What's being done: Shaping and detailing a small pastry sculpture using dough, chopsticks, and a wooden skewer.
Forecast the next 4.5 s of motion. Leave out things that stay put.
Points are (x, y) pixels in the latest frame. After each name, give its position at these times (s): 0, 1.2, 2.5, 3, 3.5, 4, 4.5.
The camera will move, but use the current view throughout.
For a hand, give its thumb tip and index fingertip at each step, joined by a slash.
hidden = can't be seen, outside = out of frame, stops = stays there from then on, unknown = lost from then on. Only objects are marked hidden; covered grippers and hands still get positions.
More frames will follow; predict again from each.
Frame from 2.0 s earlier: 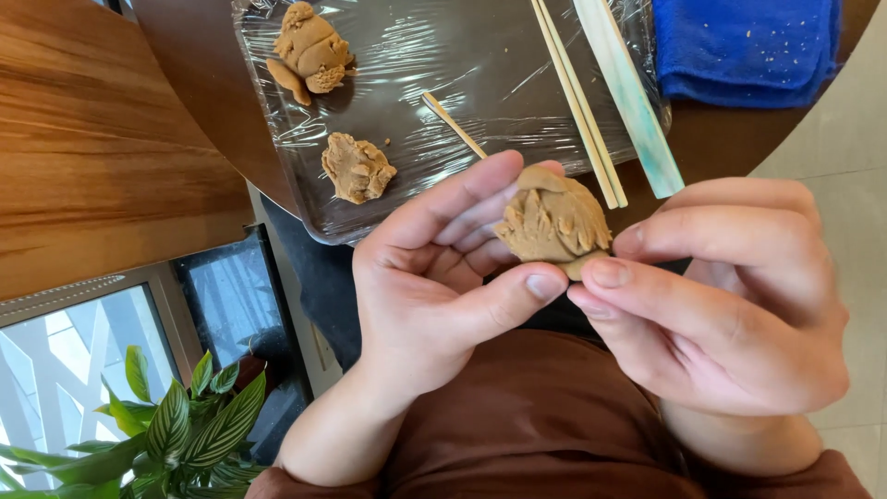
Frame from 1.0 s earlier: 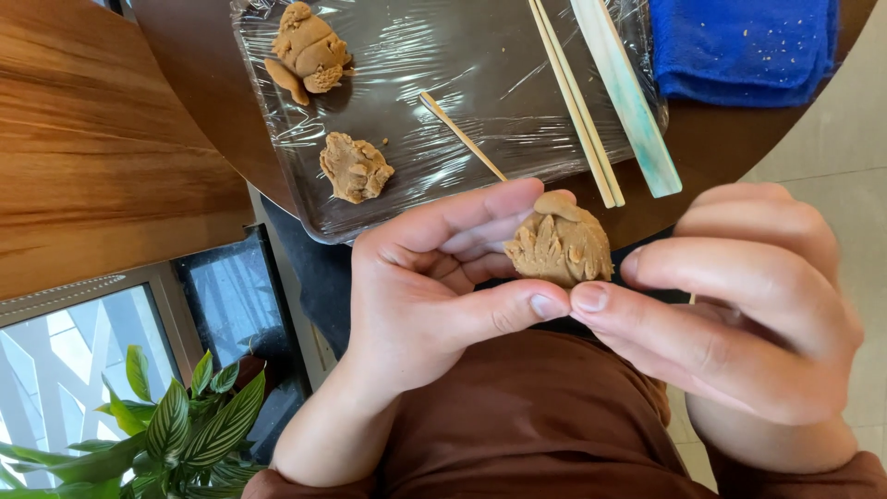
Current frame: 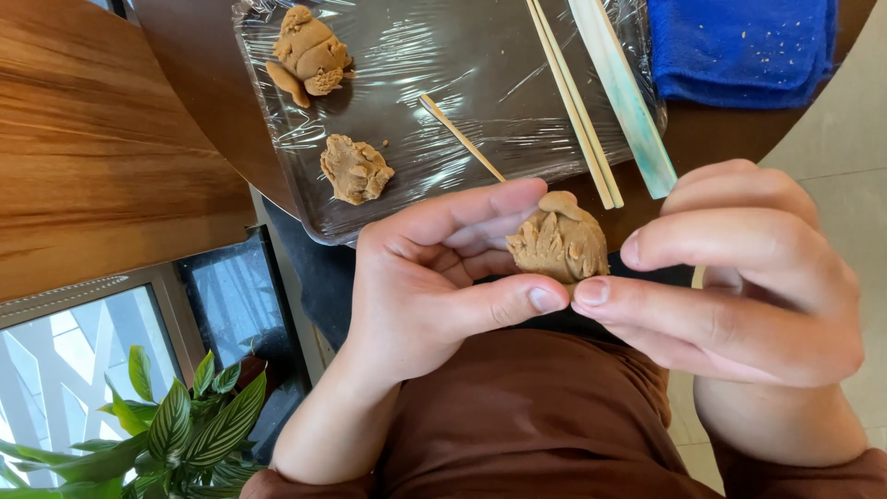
brown dough sculpture: (560, 243) (566, 243) (538, 213) (525, 206) (518, 210) (461, 187) (443, 226)
left hand: (548, 302)/(528, 191) (546, 306)/(532, 194) (525, 266)/(495, 158) (525, 249)/(452, 183) (516, 256)/(460, 190) (450, 237)/(419, 151) (419, 267)/(406, 180)
right hand: (579, 287)/(589, 281) (582, 287)/(589, 283) (637, 296)/(660, 151) (540, 273)/(568, 158) (537, 260)/(559, 161) (612, 239)/(620, 184) (635, 127)/(580, 120)

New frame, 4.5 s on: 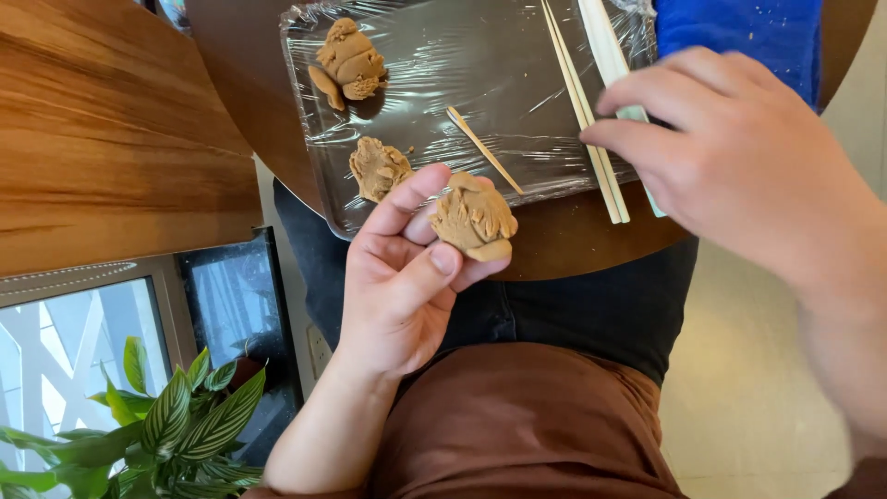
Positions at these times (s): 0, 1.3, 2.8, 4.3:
brown dough sculpture: (474, 218) (461, 264) (507, 279) (487, 302)
pointed wooden chopstick: (586, 108) (703, 66) (561, 261) (738, 357)
left hand: (451, 253)/(441, 175) (450, 304)/(420, 223) (507, 346)/(465, 255) (451, 299)/(521, 282)
right hand: (650, 143)/(601, 133) (617, 106)/(618, 102) (531, 311)/(498, 282) (790, 379)/(762, 351)

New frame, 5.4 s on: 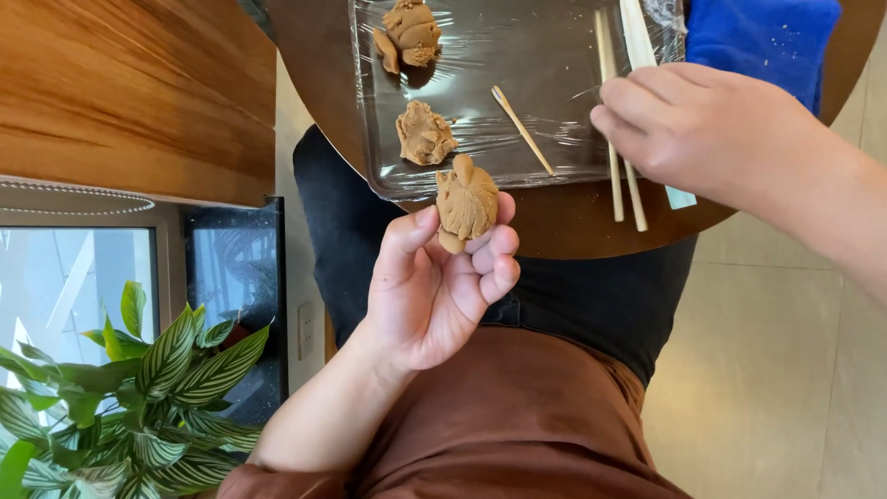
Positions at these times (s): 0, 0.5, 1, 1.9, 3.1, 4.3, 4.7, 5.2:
brown dough sculpture: (466, 202) (452, 202) (466, 210) (489, 172) (469, 131) (552, 268) (471, 225) (503, 242)
pointed wooden chopstick: (622, 125) (747, 101) (708, 201) (726, 322) (795, 106) (645, 240) (757, 119) (716, 299)
pointed wooden chopstick: (607, 105) (748, 127) (701, 217) (726, 330) (799, 121) (676, 274) (764, 145) (710, 316)
left hand: (431, 212)/(501, 203) (418, 215)/(485, 197) (434, 219)/(500, 212) (461, 198)/(491, 161) (443, 157)/(469, 126) (509, 291)/(548, 205) (442, 249)/(476, 186) (477, 262)/(505, 197)
right hand: (650, 108)/(617, 110) (657, 99)/(670, 118) (760, 193)/(712, 193) (570, 309)/(550, 285) (645, 111)/(646, 160) (577, 266)/(585, 275) (654, 112)/(644, 157) (800, 313)/(750, 301)

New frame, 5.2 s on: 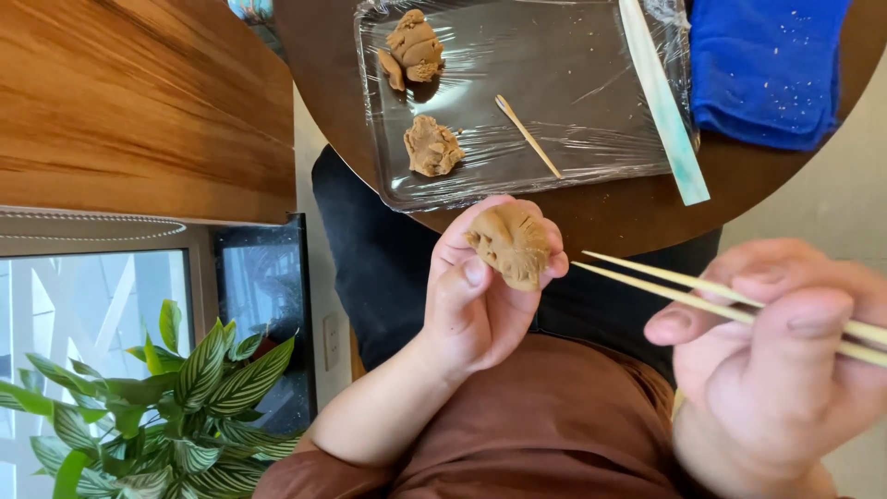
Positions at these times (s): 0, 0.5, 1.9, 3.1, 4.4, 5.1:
brown dough sculpture: (509, 245) (518, 231) (513, 294) (520, 305) (534, 306) (545, 311)
pointed wooden chopstick: (728, 292) (725, 331) (717, 299) (714, 308) (736, 310) (772, 299)
pointed wooden chopstick: (721, 310) (723, 337) (714, 316) (711, 323) (732, 322) (768, 318)
left hand: (484, 266)/(509, 201) (487, 249)/(536, 215) (489, 312)/(515, 246) (499, 327)/(529, 257) (507, 328)/(537, 257) (515, 322)/(556, 261)
right hand: (814, 303)/(765, 294) (794, 369)/(754, 323) (759, 278)/(697, 287) (750, 285)/(688, 304) (774, 285)/(715, 301) (852, 275)/(770, 279)

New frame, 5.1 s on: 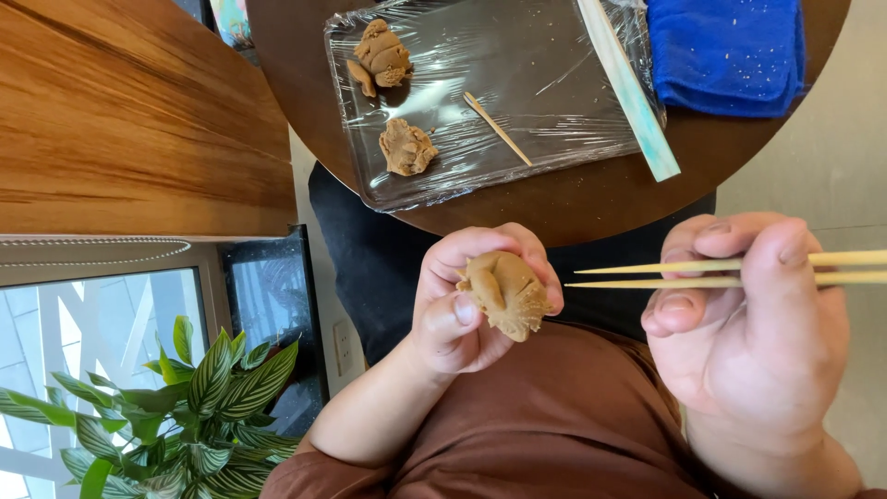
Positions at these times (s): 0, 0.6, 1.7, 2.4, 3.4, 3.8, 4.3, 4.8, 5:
brown dough sculpture: (504, 292) (523, 209) (557, 298) (541, 330) (540, 331) (541, 315) (516, 262) (504, 269) (504, 267)
pointed wooden chopstick: (721, 265) (833, 82) (768, 287) (720, 318) (710, 316) (771, 307) (668, 371) (632, 366) (630, 360)
pointed wooden chopstick: (718, 283) (830, 94) (758, 303) (714, 333) (706, 331) (762, 323) (667, 376) (633, 372) (630, 365)
left hand: (478, 305)/(511, 245) (494, 223)/(528, 190) (527, 310)/(548, 257) (506, 318)/(571, 298) (505, 320)/(571, 301) (508, 313)/(548, 275) (499, 287)/(487, 235) (494, 299)/(478, 248) (495, 297)/(477, 246)
right hand: (791, 234)/(717, 245) (878, 47)/(848, 72) outside/(834, 284) (841, 313)/(773, 306) (829, 314)/(757, 304) (797, 322)/(794, 332) (729, 428)/(707, 391) (688, 390)/(667, 385) (676, 423)/(671, 378)

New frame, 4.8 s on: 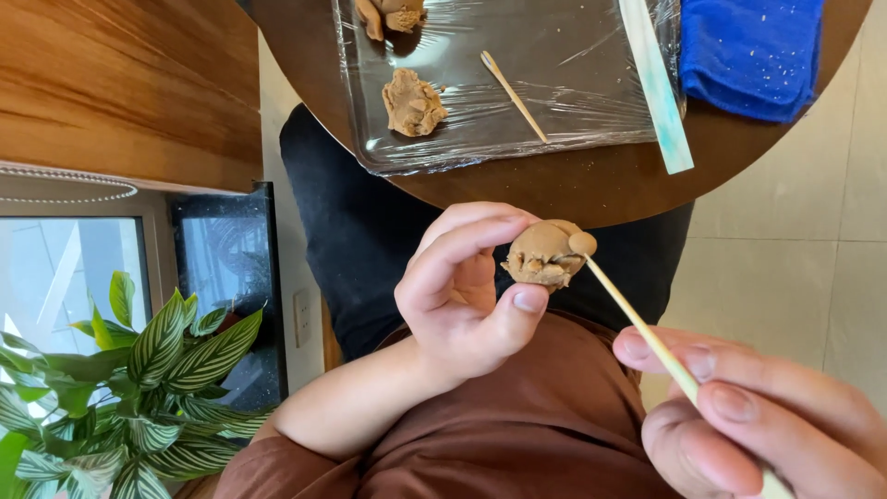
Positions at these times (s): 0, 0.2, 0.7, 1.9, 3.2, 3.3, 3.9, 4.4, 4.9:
brown dough sculpture: (547, 254) (547, 251) (547, 250) (545, 249) (550, 141) (554, 127) (605, 43) (614, 53) (616, 60)
pointed wooden chopstick: (679, 369) (680, 363) (679, 362) (758, 303) (856, 86) outside (844, 67) (835, 78) (843, 62)
pointed wooden chopstick: (679, 374) (680, 368) (678, 367) (745, 320) (850, 101) (884, 114) (842, 74) (831, 89) (839, 74)
left hand: (534, 286)/(517, 227) (535, 283)/(515, 225) (534, 282)/(516, 225) (509, 244)/(571, 219) (518, 146)/(544, 106) (516, 128)/(557, 92) (562, 32)/(635, 10) (568, 46)/(631, 12) (569, 53)/(632, 18)
right hand: (746, 399)/(717, 391) (739, 435)/(722, 384) (735, 439)/(719, 379) (881, 334)/(824, 306) (876, 59)/(856, 80) outside outside outside outside

